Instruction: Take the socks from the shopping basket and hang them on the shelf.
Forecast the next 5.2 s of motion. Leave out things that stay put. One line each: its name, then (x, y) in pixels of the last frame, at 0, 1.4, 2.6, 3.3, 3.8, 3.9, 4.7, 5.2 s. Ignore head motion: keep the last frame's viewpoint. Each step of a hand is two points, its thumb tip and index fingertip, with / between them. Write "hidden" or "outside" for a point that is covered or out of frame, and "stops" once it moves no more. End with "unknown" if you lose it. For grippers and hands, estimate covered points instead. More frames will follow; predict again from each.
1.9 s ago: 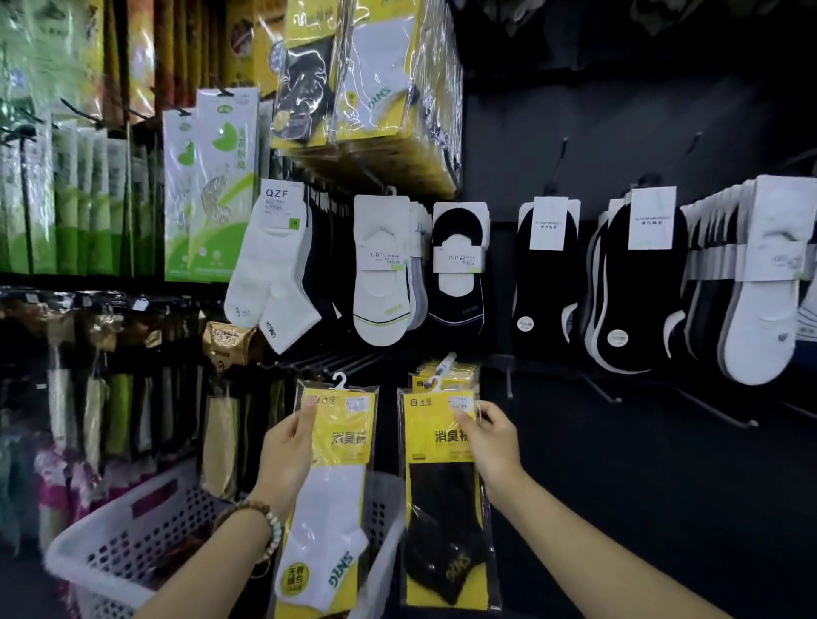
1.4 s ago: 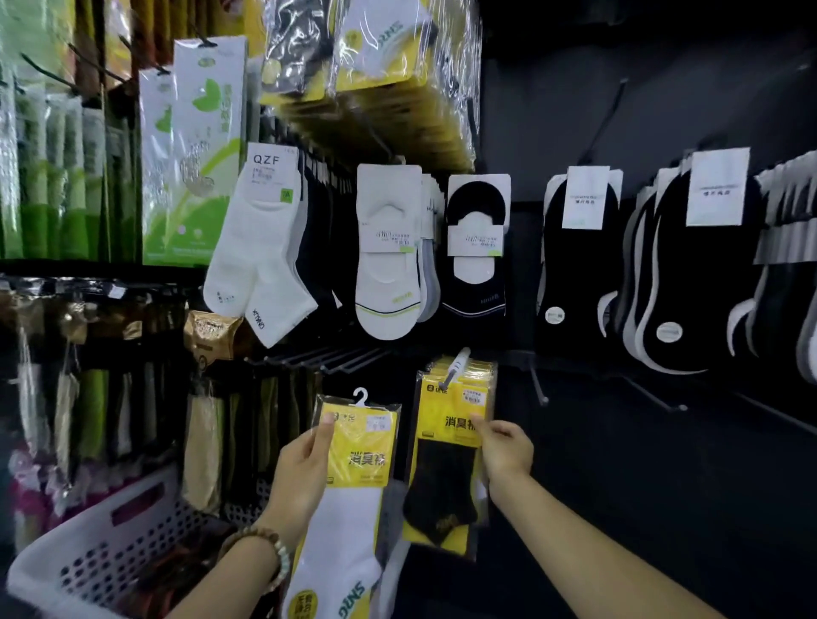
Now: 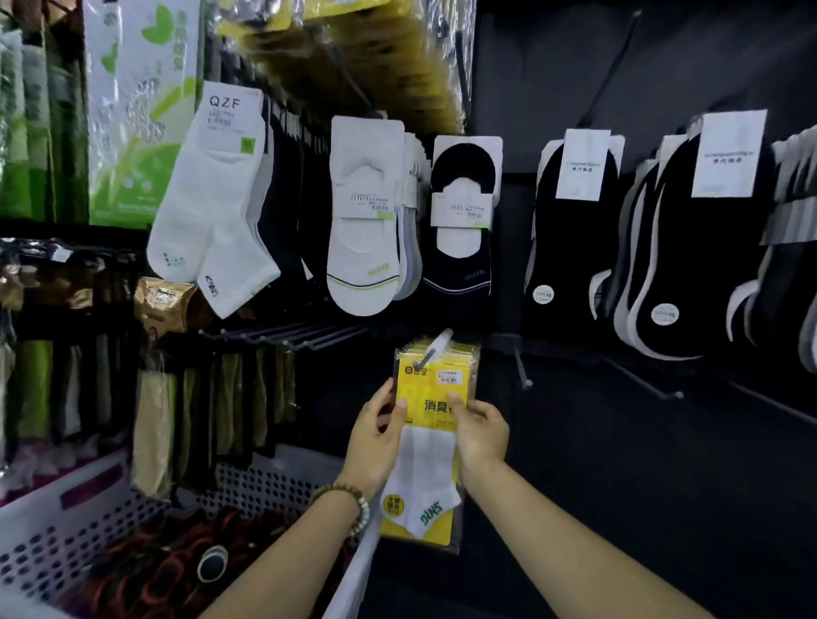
white socks with green logo in yellow pack: (428, 453) (420, 423) (420, 423) (420, 423) hidden hidden hidden hidden
black socks with red logo in yellow pack: hidden outside outside outside (417, 480) (420, 466) (447, 423) (447, 423)
white socks with green logo in yellow pack: hidden hidden hidden hidden (209, 612) (221, 604) hidden (437, 613)
plain white socks in yellow pack: hidden hidden hidden hidden hidden hidden (300, 451) (283, 533)
left hand: (405, 398)/(393, 374) outside outside (319, 499)/(328, 499) (281, 412)/(294, 421) (289, 412)/(302, 419) (362, 454)/(358, 453) (273, 403)/(257, 452)
right hand: (449, 391)/(456, 403) outside outside (490, 507)/(478, 499) (439, 397)/(437, 407) (444, 397)/(447, 415) (397, 457)/(412, 452) (461, 424)/(457, 421)

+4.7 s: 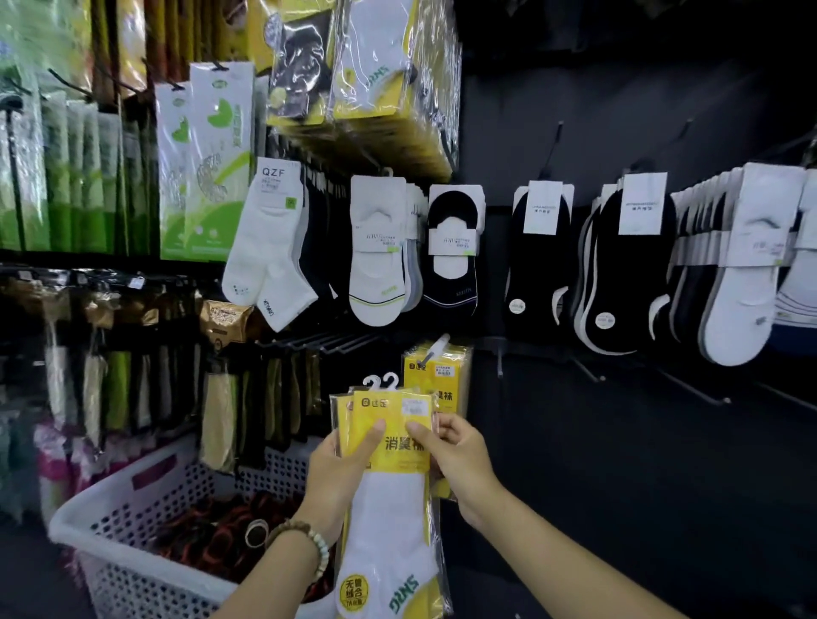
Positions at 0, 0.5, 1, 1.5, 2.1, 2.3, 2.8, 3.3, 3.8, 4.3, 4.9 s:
white socks with green logo in yellow pack: (389, 504) (429, 467) (421, 426) (429, 389) (429, 389) hidden hidden hidden hidden hidden hidden
plain white socks in yellow pack: (343, 421) (335, 474) (342, 463) (378, 490) (430, 496) (432, 471) (426, 439) (431, 417) hidden hidden hidden
plain grey socks in yellow pack: hidden hidden hidden hidden (352, 489) (327, 483) (323, 482) (381, 492) (436, 473) (427, 447) (429, 430)
left hand: (385, 422)/(381, 424) (323, 390)/(313, 424) (331, 391)/(328, 421) (368, 410)/(381, 419) (337, 401)/(344, 434) (314, 398)/(335, 413) (308, 403)/(328, 412) (363, 410)/(382, 417) (399, 408)/(399, 395) (403, 404)/(394, 387) (409, 424)/(397, 406)
right hand: (408, 425)/(418, 423) (453, 405)/(450, 403) (446, 395)/(453, 406) (407, 426)/(415, 420) (457, 424)/(451, 421) (455, 401)/(450, 400) (444, 396)/(451, 406) (418, 419)/(417, 422) (456, 402)/(451, 404) (441, 391)/(443, 407) (464, 434)/(472, 428)

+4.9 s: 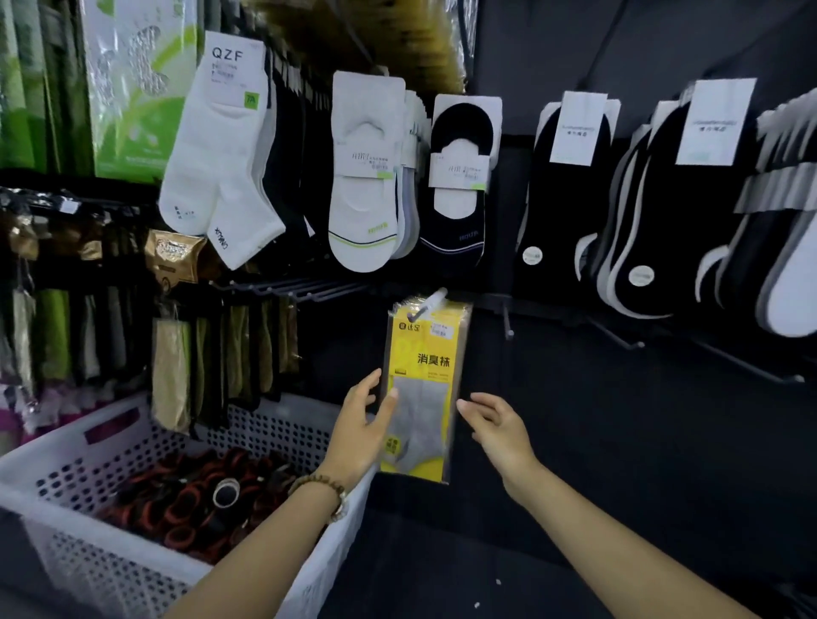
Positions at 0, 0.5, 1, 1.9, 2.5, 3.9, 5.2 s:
black socks with red logo in yellow pack: hidden outside outside outside outside (410, 401) hidden
grey lettered socks in yellow pack: hidden hidden hidden hidden outside (312, 458) (413, 420)
left hand: (394, 387)/(381, 365) outside outside outside outside/(485, 597) (300, 362)/(305, 388) (277, 346)/(261, 386)
right hand: (458, 401)/(467, 394) outside outside outside outside/(561, 587) (446, 367)/(453, 378) (438, 352)/(441, 362)

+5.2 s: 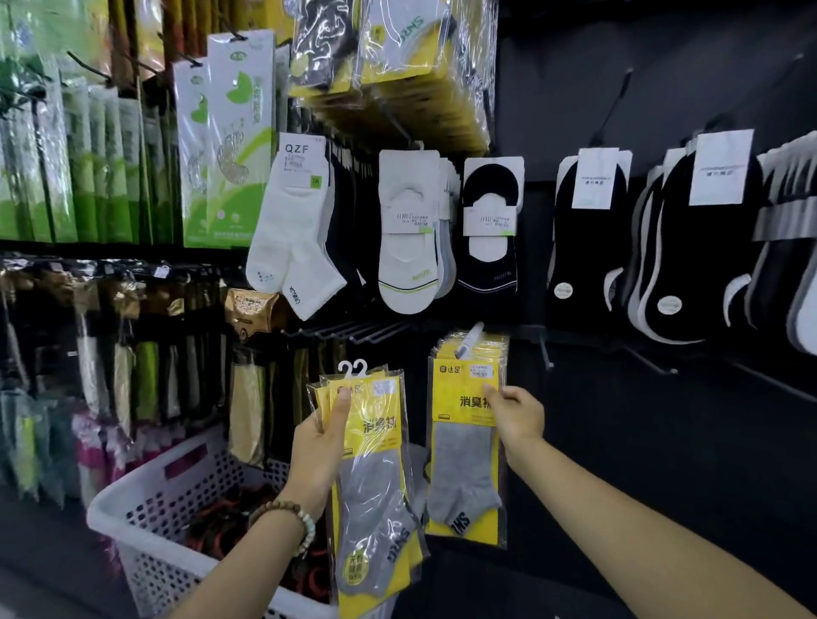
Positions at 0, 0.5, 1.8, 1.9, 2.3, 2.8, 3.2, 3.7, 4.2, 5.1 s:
grey lettered socks in yellow pack: (370, 491) (397, 513) (459, 451) (460, 441) (470, 431) hidden hidden hidden hidden hidden
plain black socks in yellow pack: hidden hidden (371, 490) (377, 493) (420, 512) (468, 476) (462, 446) stops
left hand: (348, 386)/(336, 422) (383, 407)/(385, 434) (348, 390)/(341, 435) (352, 394)/(352, 432) (401, 407)/(421, 422) (443, 393)/(427, 378) (441, 393)/(425, 378) (460, 552)/(440, 515) outside outside
right hand: (484, 385)/(487, 394) (469, 417)/(469, 425) (483, 379)/(482, 392) (486, 386)/(492, 400) (469, 418)/(468, 421) (489, 383)/(482, 387) (479, 381)/(482, 393) (563, 573)/(565, 554) outside outside

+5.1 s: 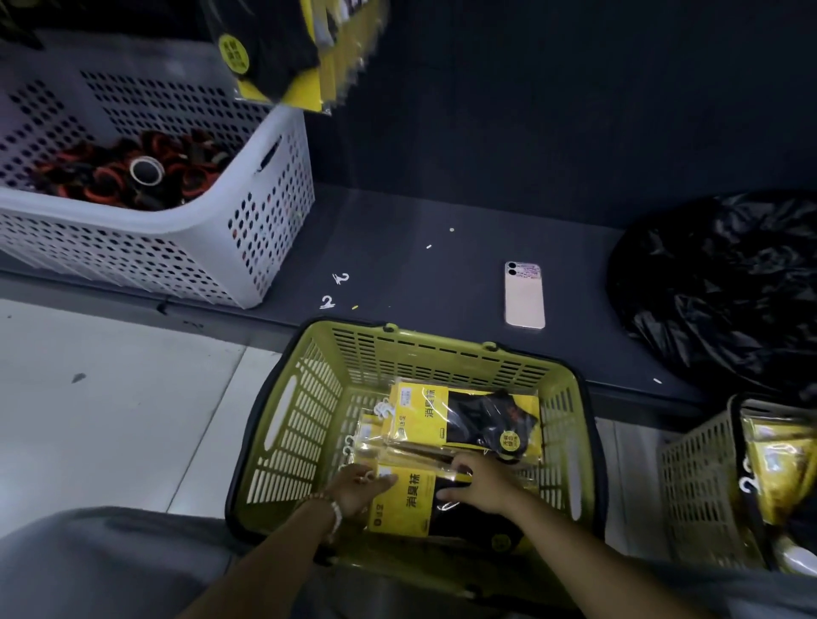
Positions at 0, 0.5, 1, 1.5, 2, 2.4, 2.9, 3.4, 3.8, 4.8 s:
plain black socks in yellow pack: (447, 504) (455, 403) hidden hidden hidden hidden hidden hidden hidden hidden
grey lettered socks in yellow pack: hidden hidden hidden hidden hidden hidden hidden outside (212, 13) (315, 103)
left hand: (397, 476)/(379, 472) (394, 372)/(384, 349) (343, 49)/(347, 36) outside outside outside outside outside outside outside
right hand: (436, 496)/(448, 477) (460, 362)/(459, 358) (432, 76)/(467, 3) outside outside outside outside outside outside outside

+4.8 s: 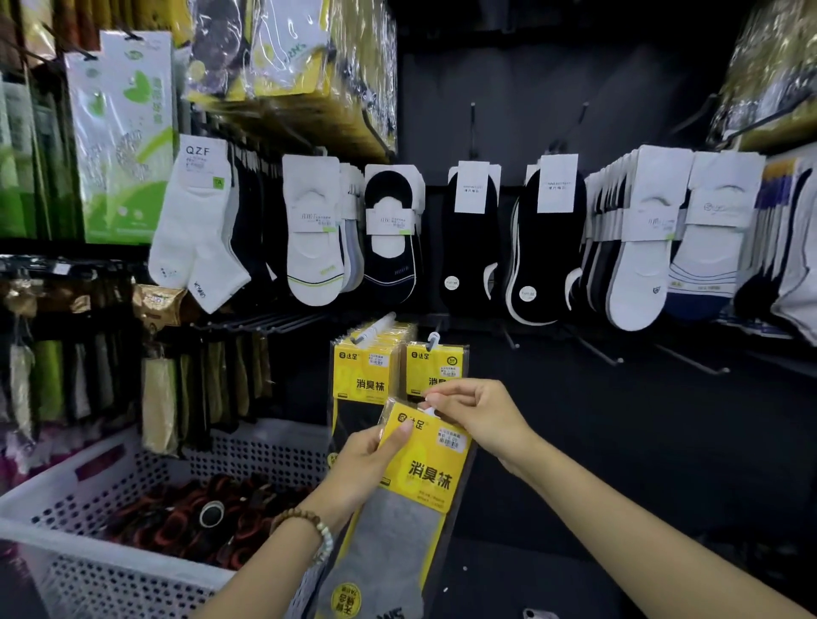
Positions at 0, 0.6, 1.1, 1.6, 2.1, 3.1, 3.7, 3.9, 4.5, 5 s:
grey lettered socks in yellow pack: (402, 517) (436, 484) (435, 431) (432, 409) (432, 409) (432, 409) (432, 409) (432, 409) (432, 409) hidden
black socks with red logo in yellow pack: hidden hidden hidden hidden outside outside outside outside outside (443, 450)
black socks with red logo in yellow pack: hidden hidden hidden hidden hidden hidden outside outside outside (335, 465)
left hand: (411, 423)/(423, 440) (420, 392)/(421, 383) (413, 382)/(398, 371) (429, 496)/(406, 465) outside outside outside outside (395, 544)/(399, 583) (316, 382)/(314, 411)
right hand: (427, 394)/(421, 392) (451, 387)/(448, 383) (437, 361)/(438, 361) (470, 487)/(474, 474) outside outside outside outside (477, 538)/(478, 529) (463, 381)/(461, 378)

